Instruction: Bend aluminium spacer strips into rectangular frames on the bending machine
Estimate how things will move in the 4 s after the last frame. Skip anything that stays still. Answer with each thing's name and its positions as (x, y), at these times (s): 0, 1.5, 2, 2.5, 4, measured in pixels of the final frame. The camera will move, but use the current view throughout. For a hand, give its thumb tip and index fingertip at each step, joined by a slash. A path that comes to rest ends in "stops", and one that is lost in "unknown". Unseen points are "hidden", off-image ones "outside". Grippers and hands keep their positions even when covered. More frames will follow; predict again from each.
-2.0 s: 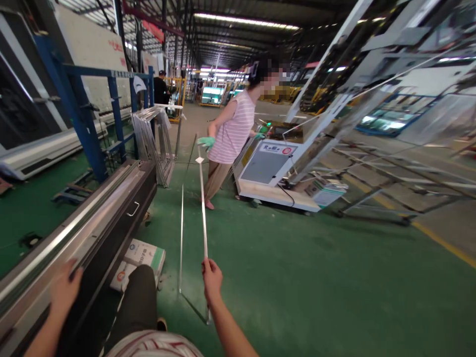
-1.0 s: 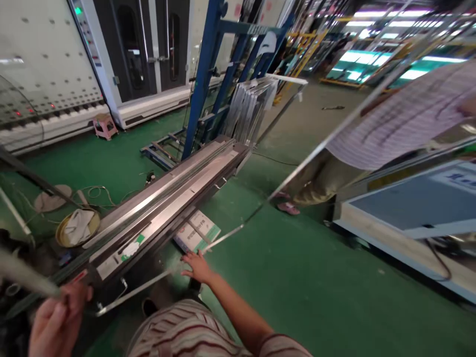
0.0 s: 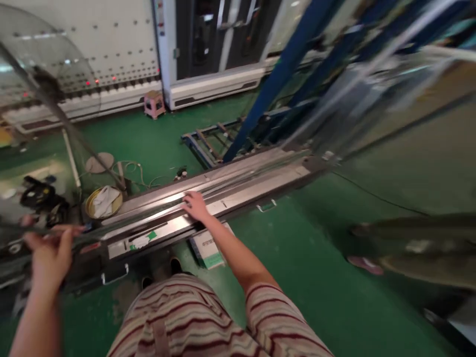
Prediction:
rectangular aluminium spacer frame: (195, 196) (78, 243) (132, 219) (95, 228) (68, 237)
right hand: (183, 204)/(185, 199) (144, 217)/(159, 218) (136, 212)/(151, 205) (93, 226)/(94, 229) unknown

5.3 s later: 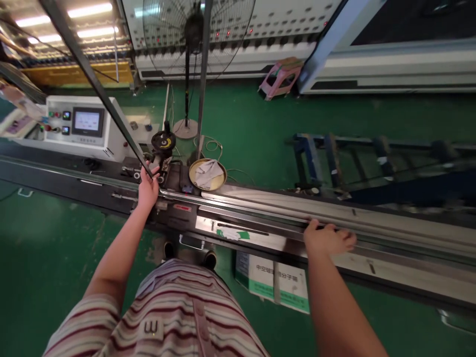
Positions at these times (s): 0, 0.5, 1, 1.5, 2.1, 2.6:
rectangular aluminium spacer frame: (234, 210) (192, 194) (357, 214) (266, 207) (184, 191) hidden
left hand: (159, 179)/(147, 162) (101, 164)/(88, 153) unknown
right hand: (316, 221)/(331, 224) (238, 208)/(247, 207) (370, 204)/(381, 209) (267, 198)/(258, 201) (178, 191)/(175, 195) unknown

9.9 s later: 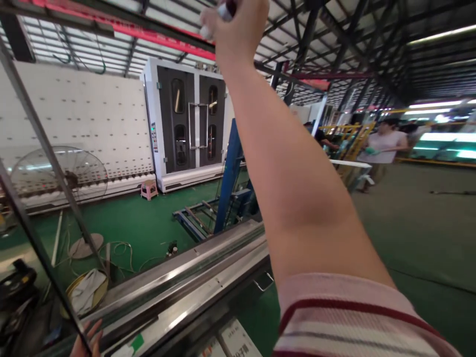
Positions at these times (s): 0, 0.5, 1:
rectangular aluminium spacer frame: (119, 22) (88, 161) (72, 230)

